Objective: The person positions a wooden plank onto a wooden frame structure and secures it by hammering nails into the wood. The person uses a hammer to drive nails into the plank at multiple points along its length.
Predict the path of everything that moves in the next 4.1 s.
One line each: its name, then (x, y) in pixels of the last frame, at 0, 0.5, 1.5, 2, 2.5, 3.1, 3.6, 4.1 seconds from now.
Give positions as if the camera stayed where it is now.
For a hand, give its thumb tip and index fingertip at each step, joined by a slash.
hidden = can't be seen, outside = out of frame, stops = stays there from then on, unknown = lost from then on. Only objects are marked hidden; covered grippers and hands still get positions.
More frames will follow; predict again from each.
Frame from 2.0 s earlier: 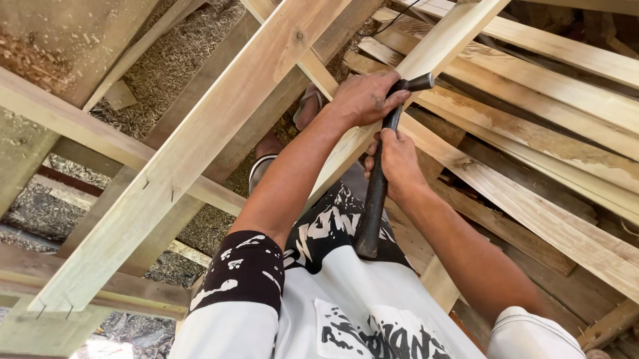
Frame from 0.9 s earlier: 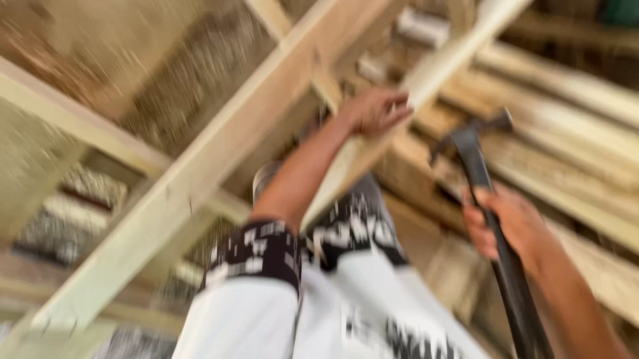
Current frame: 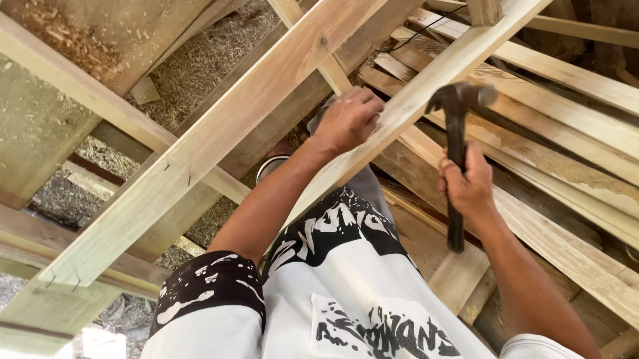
black claw hammer: (456, 155) (397, 162) (382, 164) (384, 166) (422, 135) (418, 145) (422, 144) (432, 149)
left hand: (375, 119)/(377, 111) (366, 144)/(366, 136) (391, 167)/(381, 146) (390, 173)/(383, 145) (381, 134)/(382, 117) (417, 208)/(431, 185) (485, 213)/(476, 196) (462, 237)/(466, 225)
right hand: (446, 159)/(446, 153) (402, 165)/(401, 157) (362, 166)/(363, 148) (366, 163)/(363, 148) (412, 142)/(414, 144) (409, 122)/(397, 129) (412, 120)/(406, 127) (429, 121)/(414, 127)

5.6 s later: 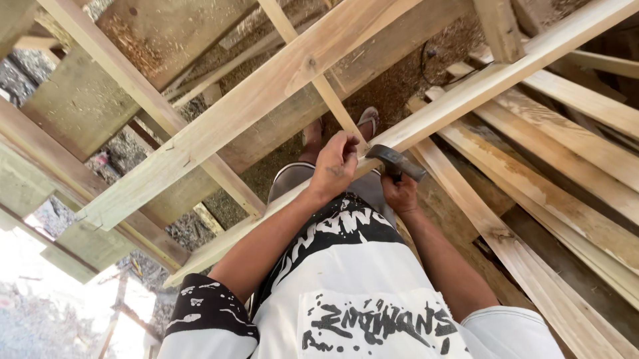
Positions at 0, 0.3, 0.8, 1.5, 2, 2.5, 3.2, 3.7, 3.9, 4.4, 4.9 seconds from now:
black claw hammer: (396, 168) (394, 175) (395, 175) (384, 168) (435, 137) (500, 103) (410, 116) (415, 136) (415, 151) (408, 143) (411, 138)
left hand: (355, 153)/(355, 141) (361, 171)/(357, 156) (367, 177)/(364, 157) (362, 174)/(359, 151) (357, 170)/(358, 162) (345, 174)/(343, 169) (334, 182)/(331, 177) (334, 183)/(331, 177) (333, 183)/(331, 177) (338, 181)/(334, 177) (374, 146)/(370, 148)
right hand: (384, 164)/(382, 151) (378, 170)/(379, 163) (367, 161)/(369, 150) (369, 156)/(370, 161) (433, 126)/(442, 92) (450, 130)/(440, 110) (376, 117)/(388, 118) (383, 132)/(393, 136) (384, 141)/(391, 145) (381, 137)/(390, 139) (378, 139)/(388, 141)

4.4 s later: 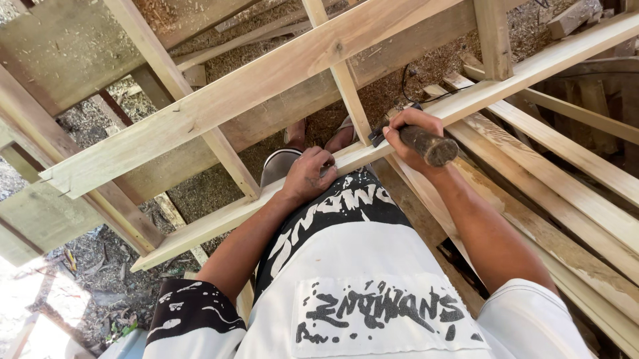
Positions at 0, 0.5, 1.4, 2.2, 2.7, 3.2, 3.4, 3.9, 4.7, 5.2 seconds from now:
black claw hammer: (409, 136) (412, 131) (391, 141) (422, 127) (404, 158) (399, 168) (402, 171) (416, 165) (418, 150) (416, 151)
left hand: (335, 169)/(331, 165) (374, 138)/(368, 140) (376, 138)/(370, 138) (359, 128)/(360, 125) (362, 115)/(364, 108) (374, 130)/(380, 127) (402, 119)/(399, 112) (403, 139)/(418, 117) (392, 137)/(399, 129) (398, 132)/(398, 132)
right hand: (385, 128)/(393, 130) (382, 130)/(390, 132) (364, 137)/(373, 141) (394, 115)/(405, 115) (380, 151)/(388, 151) (378, 164)/(384, 161) (378, 165)/(382, 162) (386, 153)/(393, 152) (388, 130)/(397, 134) (389, 132)/(396, 136)

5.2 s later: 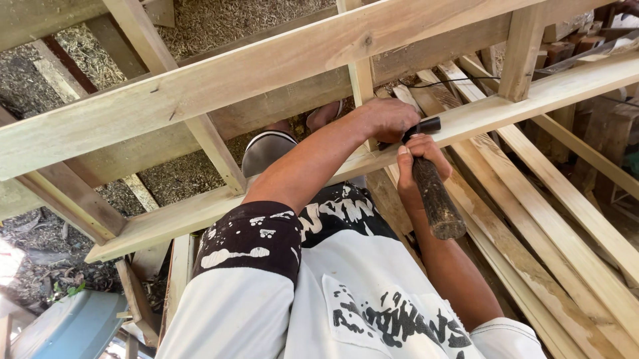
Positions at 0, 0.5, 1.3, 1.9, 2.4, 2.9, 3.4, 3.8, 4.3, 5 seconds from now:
black claw hammer: (422, 168) (415, 180) (411, 180) (415, 190) (412, 194) (400, 188) (405, 188) (419, 179) (417, 170) (418, 168)
left hand: (402, 139)/(401, 138) (419, 129)/(437, 120) (442, 124)/(445, 116) (437, 135)/(425, 132) (401, 84)/(404, 90) (367, 144)/(373, 135) (365, 182)/(356, 160) (366, 176)/(361, 157) (364, 165)/(364, 153) (363, 160)/(362, 152)
right hand: (402, 149)/(410, 157) (394, 165)/(402, 171) (386, 173)/(398, 175) (385, 177)/(392, 182) (392, 180)/(403, 186) (377, 183)/(386, 183) (385, 175)/(394, 178) (391, 175)/(400, 175) (395, 176)/(407, 171) (394, 174)/(408, 172)

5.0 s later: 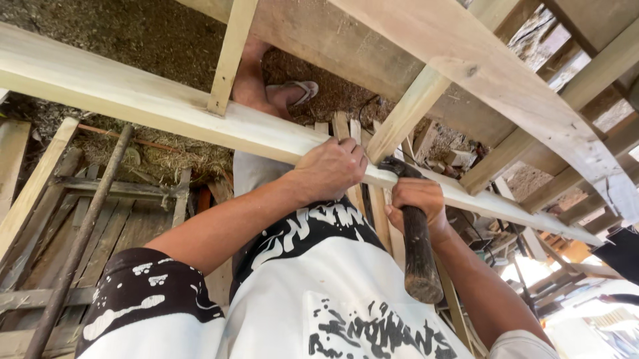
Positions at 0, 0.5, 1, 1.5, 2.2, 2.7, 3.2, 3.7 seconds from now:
black claw hammer: (413, 213) (406, 212) (408, 219) (428, 223) (426, 220) (404, 225) (425, 214) (397, 220)
left hand: (349, 171)/(351, 163) (347, 170)/(347, 161) (394, 264)/(421, 227) (447, 317)/(413, 304) (449, 312)/(414, 303) (473, 323)/(438, 313) (507, 302)/(487, 292) (437, 317)/(410, 306)
right hand: (386, 205)/(400, 211) (381, 207)/(395, 213) (388, 219)/(398, 209) (521, 177)/(488, 179) (458, 145)/(411, 139) (437, 137)/(401, 149) (411, 127)/(393, 150) (404, 155)/(405, 159)

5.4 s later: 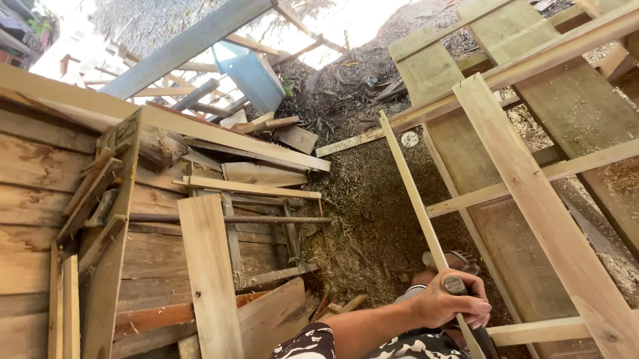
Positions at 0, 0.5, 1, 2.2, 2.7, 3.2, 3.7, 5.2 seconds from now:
black claw hammer: (473, 321) (442, 330) (448, 339) outside outside (448, 344) (455, 342) (466, 336)
left hand: (483, 307)/(473, 314) (469, 317)/(460, 315) (469, 324)/(460, 318) (463, 358)/(449, 350) (474, 354)/(464, 347) (482, 335)/(478, 327) (482, 334)/(480, 327) (489, 341)/(475, 338)
right hand: (490, 342)/(504, 339) outside outside outside outside outside outside outside/(478, 333)

